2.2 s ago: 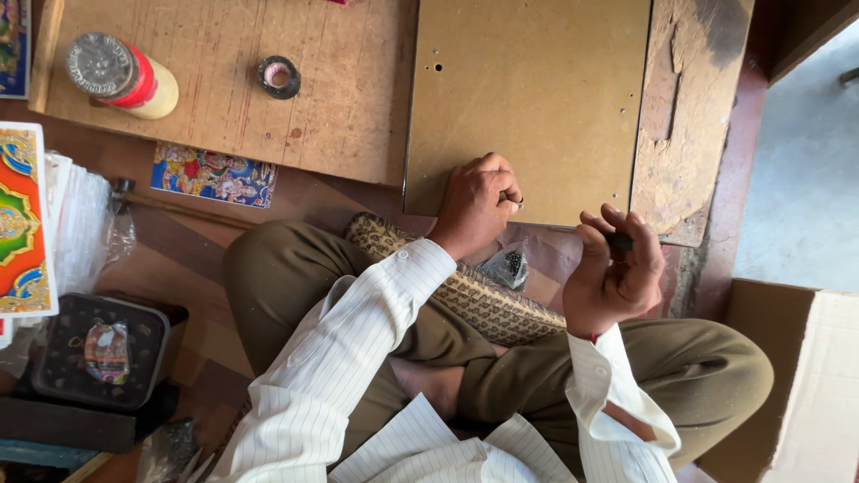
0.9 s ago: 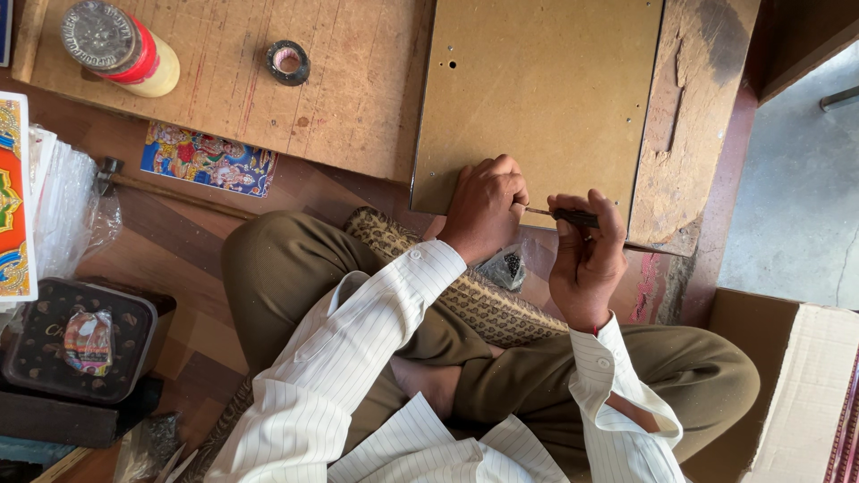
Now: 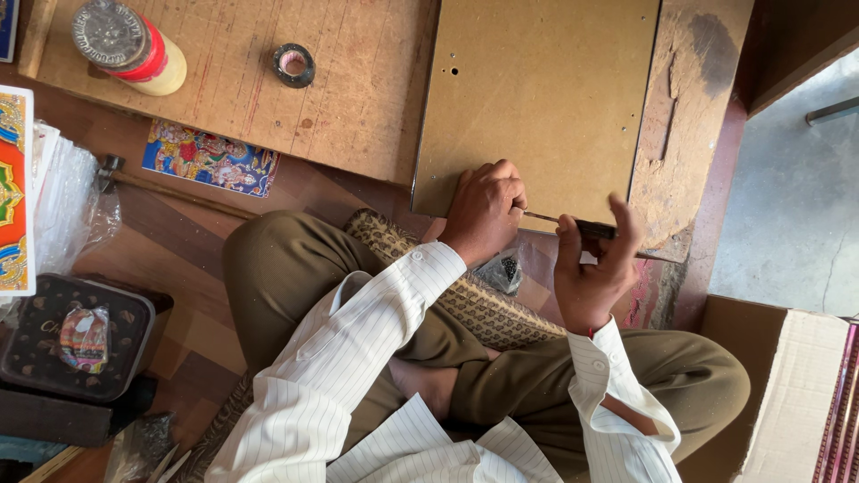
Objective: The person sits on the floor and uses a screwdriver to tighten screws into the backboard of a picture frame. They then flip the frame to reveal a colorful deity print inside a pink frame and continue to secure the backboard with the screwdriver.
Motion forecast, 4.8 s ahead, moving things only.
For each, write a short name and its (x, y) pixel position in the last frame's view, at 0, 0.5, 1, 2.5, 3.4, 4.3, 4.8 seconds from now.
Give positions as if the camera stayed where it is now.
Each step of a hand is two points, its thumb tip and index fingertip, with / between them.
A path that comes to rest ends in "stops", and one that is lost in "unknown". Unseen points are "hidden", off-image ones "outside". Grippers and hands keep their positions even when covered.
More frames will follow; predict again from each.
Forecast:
small black-handled screwdriver: (574, 225) (571, 221) (566, 217) stops
left hand: (513, 207)/(513, 215) (511, 206)/(520, 211) (514, 202)/(526, 214) (545, 214)/(543, 206) (543, 213)/(548, 210) (550, 216)/(552, 208) (551, 217)/(554, 207)
right hand: (566, 218)/(605, 203) (560, 214)/(591, 196) (553, 211)/(572, 187) (558, 201)/(579, 191) (560, 207)/(581, 204) (578, 202)/(585, 199) (585, 203)/(592, 195)

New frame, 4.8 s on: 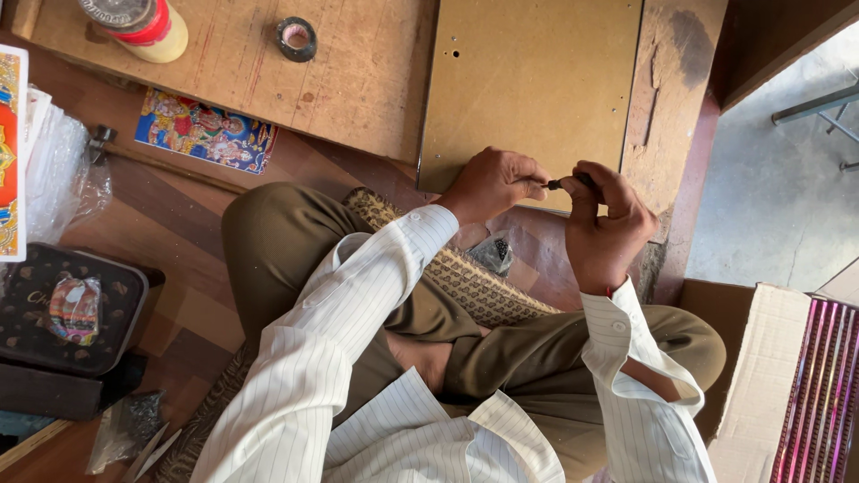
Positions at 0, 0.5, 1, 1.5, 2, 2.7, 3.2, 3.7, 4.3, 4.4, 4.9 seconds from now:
pink picture frame with deity print and brown backboard: (532, 83) (532, 83) (532, 83) (532, 83) (532, 83) (532, 83) (545, 72) (539, 81) (714, 103) (661, 117) (549, 195)
small black-handled screwdriver: (561, 184) (561, 181) (564, 185) (566, 182) (566, 181) (575, 189) (513, 331) (505, 328) (495, 325) (495, 325) hidden
left hand: (543, 193)/(545, 185) (543, 191)/(544, 185) (546, 190)/(547, 186) (547, 192)/(547, 184) (551, 190)/(545, 186) (552, 191)/(550, 186) (449, 110)/(426, 83) (449, 72)/(428, 60) outside outside (358, 107)/(417, 114)
right hand: (576, 175)/(584, 167) (577, 176)/(584, 166) (576, 178)/(581, 169) (577, 175)/(578, 164) (573, 176)/(586, 150) (580, 177)/(588, 166) (487, 316)/(489, 308) (615, 128)/(628, 124) (801, 115)/(822, 107) (803, 140)/(835, 128) (682, 217)/(705, 213)

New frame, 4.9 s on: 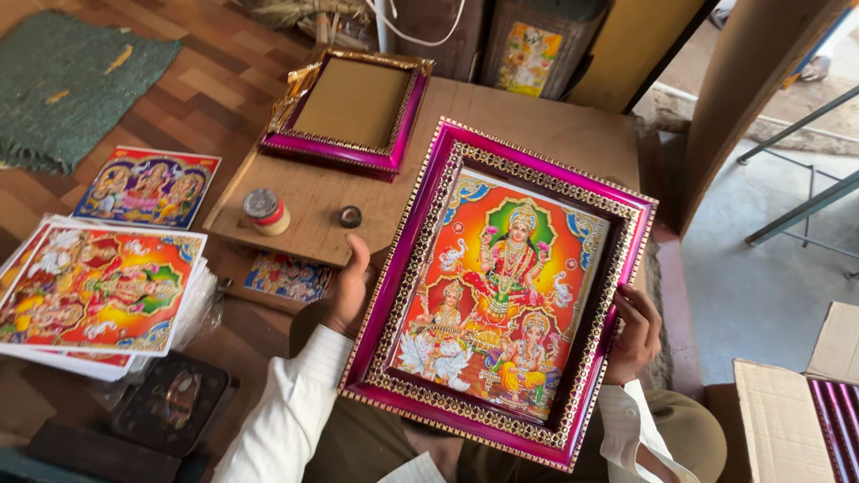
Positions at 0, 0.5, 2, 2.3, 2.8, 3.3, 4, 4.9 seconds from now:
pink picture frame with deity print and brown backboard: (497, 293) (496, 298) (494, 308) (493, 311) (484, 317) (476, 321) (489, 314) (493, 313)
left hand: (363, 246)/(403, 250) (392, 285)/(408, 267) (400, 288)/(412, 287) (398, 287)/(408, 288) (399, 281)/(412, 286) (380, 290)/(391, 285) (397, 288)/(409, 285) (397, 288)/(409, 272)
right hand: (610, 303)/(620, 296) (594, 333)/(584, 324) (591, 347)/(567, 341) (587, 346)/(564, 337) (581, 341)/(561, 340) (570, 338)/(548, 332) (582, 343)/(565, 340) (587, 349)/(568, 340)

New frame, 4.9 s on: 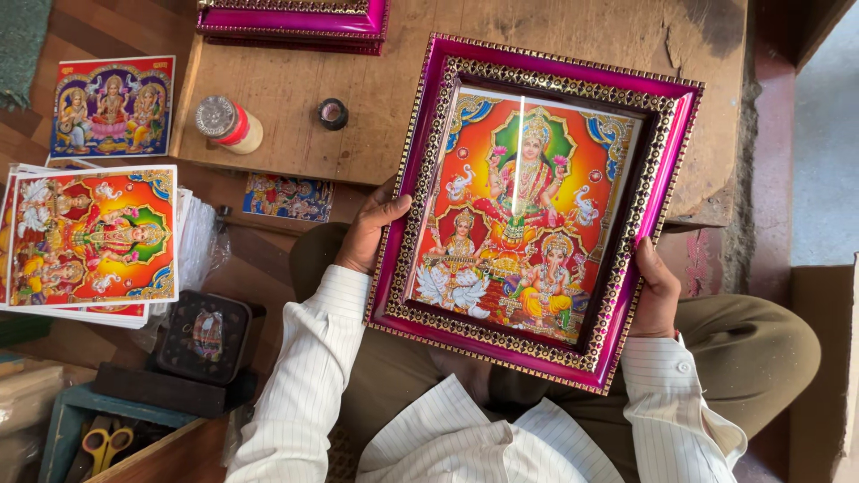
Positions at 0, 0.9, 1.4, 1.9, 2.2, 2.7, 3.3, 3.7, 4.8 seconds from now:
pink picture frame with deity print and brown backboard: (526, 215) (516, 212) (513, 215) (577, 67) (475, 214) (536, 148) (562, 197) (499, 166) (515, 106)
left hand: (404, 197)/(419, 172) (383, 192)/(416, 182) (394, 191)/(419, 183) (364, 84)/(407, 61) (349, 119)/(390, 103) (390, 180)/(401, 150) (398, 172)/(437, 154) (397, 151)/(426, 139) (424, 97)/(433, 87)
right hand: (648, 241)/(624, 232) (639, 236)/(606, 226) (645, 233)/(609, 225) (758, 159)/(764, 152) (610, 277)/(560, 240) (828, 242)/outside (764, 311)/(811, 266) (801, 135)/(805, 87) (677, 158)/(666, 148)

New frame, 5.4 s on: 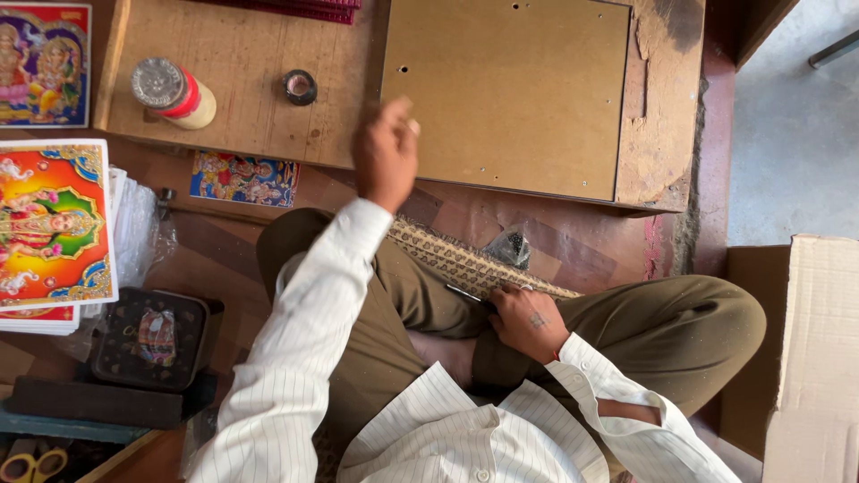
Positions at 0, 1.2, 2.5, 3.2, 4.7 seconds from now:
small black-handled screwdriver: (481, 302) (491, 225) (431, 142) (398, 141) (398, 142)
left hand: (416, 129)/(408, 111) (499, 206)/(498, 193) (461, 150)/(464, 139) (463, 150)/(460, 139) (452, 144)/(450, 136)
right hand: (493, 319)/(496, 303) (517, 198)/(518, 160) (468, 127)/(472, 104) (459, 119)/(456, 98) (428, 127)/(427, 90)

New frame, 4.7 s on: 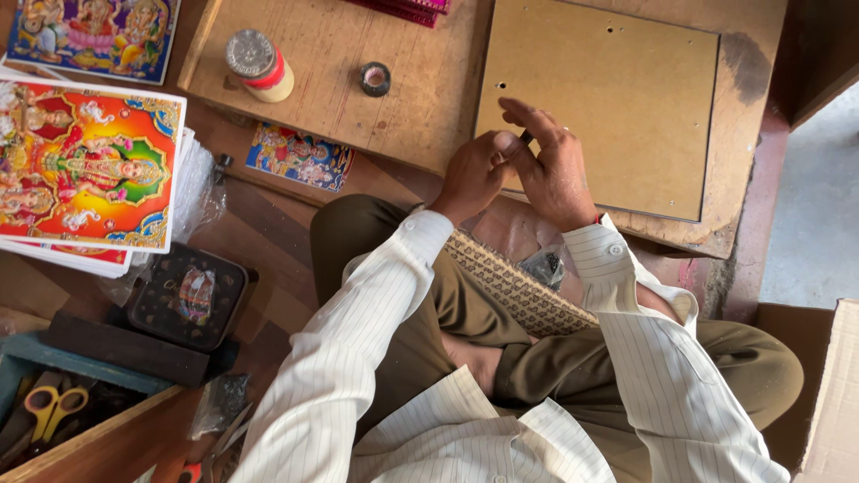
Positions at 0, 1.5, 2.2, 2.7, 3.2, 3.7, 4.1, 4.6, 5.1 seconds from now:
small black-handled screwdriver: (521, 141) (609, 171) (614, 164) (617, 166) (616, 167) (612, 167) stops
left hand: (508, 159)/(508, 151) (439, 123)/(440, 115) (590, 178)/(594, 172) (590, 181)/(593, 172) (590, 182)/(591, 174) (591, 183)/(596, 172) (592, 181)/(582, 180) (596, 183)/(575, 178) (566, 180)/(577, 167)
right hand: (501, 137)/(505, 102) (615, 163)/(632, 135) (606, 161)/(619, 131) (605, 162)/(621, 146) (604, 162)/(620, 146) (606, 160)/(623, 146) (617, 160)/(623, 132) (620, 159)/(624, 135) (629, 160)/(617, 130)

